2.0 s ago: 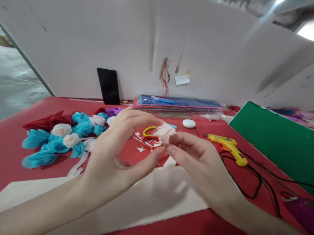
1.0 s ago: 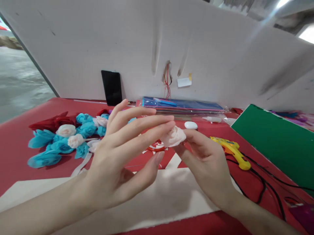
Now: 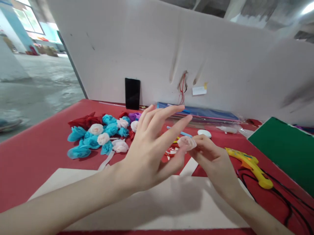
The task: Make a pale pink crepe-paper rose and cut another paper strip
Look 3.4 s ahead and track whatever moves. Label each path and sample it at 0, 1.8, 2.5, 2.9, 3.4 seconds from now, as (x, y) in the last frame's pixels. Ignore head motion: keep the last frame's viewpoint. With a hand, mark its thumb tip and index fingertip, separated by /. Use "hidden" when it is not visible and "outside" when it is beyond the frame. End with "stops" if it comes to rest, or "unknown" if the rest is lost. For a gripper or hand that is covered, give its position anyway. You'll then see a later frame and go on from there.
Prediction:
pale pink crepe-paper rose: (186, 143) (137, 127) stops
long pale pink crepe-paper sheet: (142, 204) (132, 201) (140, 206) (159, 228) outside
left hand: (182, 144)/(194, 131) outside (154, 202)/(162, 193) (155, 220)/(162, 214) (142, 229)/(146, 232)
right hand: (187, 148)/(183, 148) (192, 170)/(187, 170) (211, 209)/(199, 211) (226, 226)/(207, 222) (235, 220)/(220, 221)

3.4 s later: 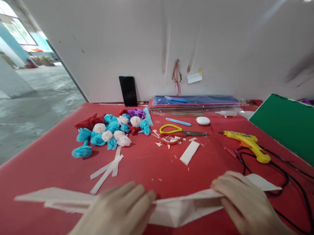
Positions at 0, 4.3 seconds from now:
long pale pink crepe-paper sheet: (159, 210) (134, 228)
bunch of thin pale paper offcuts: (110, 168) (97, 190)
left hand: (144, 199)/(150, 203) (96, 193)/(85, 206)
right hand: (227, 189)/(214, 191) (108, 187)/(114, 182)

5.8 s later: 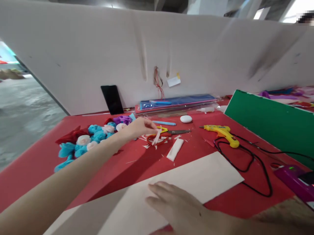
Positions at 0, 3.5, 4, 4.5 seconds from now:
long pale pink crepe-paper sheet: (142, 202) (172, 186) (172, 186) (145, 205)
bunch of thin pale paper offcuts: (157, 136) (178, 119) stops
left hand: (158, 128)/(157, 126) (176, 130)/(174, 132) unknown
right hand: (155, 216)/(148, 197) (175, 113)/(176, 110) unknown

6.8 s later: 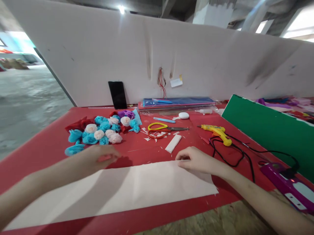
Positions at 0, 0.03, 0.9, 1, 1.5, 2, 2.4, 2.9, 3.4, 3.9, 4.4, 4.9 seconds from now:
long pale pink crepe-paper sheet: (125, 189) (125, 189) (104, 177) (104, 178) (103, 177) (109, 176) (111, 179) (107, 178) (108, 181) (108, 183) (103, 175) (105, 170)
scissors with yellow and red handles: (164, 130) (164, 130) (154, 131) (154, 128) (189, 115) (210, 149) (211, 153) (219, 147) (213, 162) (214, 172) (212, 171) (210, 174)
small folded pale paper strip: (173, 144) (173, 144) (173, 144) (173, 144) (173, 144) (173, 144) (173, 144) (173, 144) (166, 144) (161, 140) stops
left hand: (122, 157)/(126, 160) (122, 157)/(126, 160) (145, 164)/(148, 165) (145, 165)/(148, 166) (146, 165)/(148, 166) (146, 165)/(148, 166) (143, 165)/(144, 165) (138, 164)/(144, 164) (156, 160)/(162, 157) (159, 161)/(161, 156) (156, 154)/(155, 152) (156, 150)/(153, 151)
right hand: (175, 164)/(176, 166) (172, 163)/(175, 164) (148, 132)/(147, 127) (148, 130)/(147, 124) (183, 109)/(183, 111) (218, 153)/(220, 161) (209, 154)/(218, 166) (208, 154)/(199, 145) (215, 165)/(201, 152) (223, 174)/(204, 159) (223, 172)/(204, 159) (222, 174)/(201, 161)

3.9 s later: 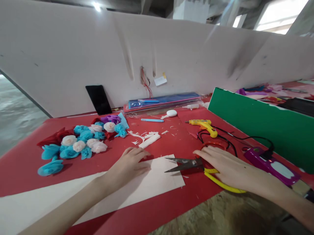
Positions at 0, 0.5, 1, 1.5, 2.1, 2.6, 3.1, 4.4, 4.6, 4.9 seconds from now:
long pale pink crepe-paper sheet: (92, 197) (86, 190) (88, 184) (87, 185) (88, 183) (89, 185) (87, 185) (83, 188) (85, 188) (87, 187)
scissors with yellow and red handles: (202, 166) (200, 165) (199, 168) (198, 165) (195, 167) (195, 168) (196, 168) (192, 170) (190, 170) (187, 171)
left hand: (148, 163)/(150, 158) (145, 156)/(143, 155) (143, 153)/(141, 154) (143, 154)/(143, 154) (144, 153)/(144, 153) (146, 155)/(145, 154) (145, 155)/(146, 153) (149, 155)/(150, 152) stops
right hand: (210, 166)/(192, 154) (211, 164)/(193, 154) (210, 166)/(190, 157) (210, 161)/(188, 156) (205, 162)/(186, 158) (206, 162)/(189, 161) (206, 164)/(190, 161) (204, 166)/(185, 161) (201, 166)/(183, 161) (196, 162)/(181, 162)

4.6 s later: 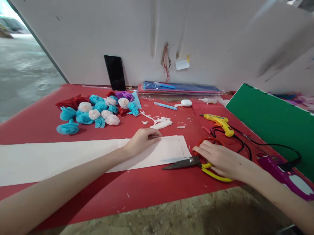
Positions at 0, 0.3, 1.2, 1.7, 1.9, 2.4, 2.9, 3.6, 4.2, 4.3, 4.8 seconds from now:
long pale pink crepe-paper sheet: (98, 153) (100, 153) (102, 153) (102, 153) (108, 152) (113, 150) stops
scissors with yellow and red handles: (200, 162) (197, 162) (192, 161) (194, 163) (198, 162) (196, 161) (198, 164) (186, 162) (187, 164) (185, 164) (177, 163)
right hand: (211, 160)/(193, 152) (207, 156)/(191, 152) (204, 160)/(186, 152) (206, 157)/(190, 155) (209, 159)/(194, 152) (205, 157)/(192, 154) (209, 159)/(192, 153) (196, 159)/(182, 153) (192, 158)/(180, 154) (190, 160)/(179, 154) (182, 156)/(174, 154)

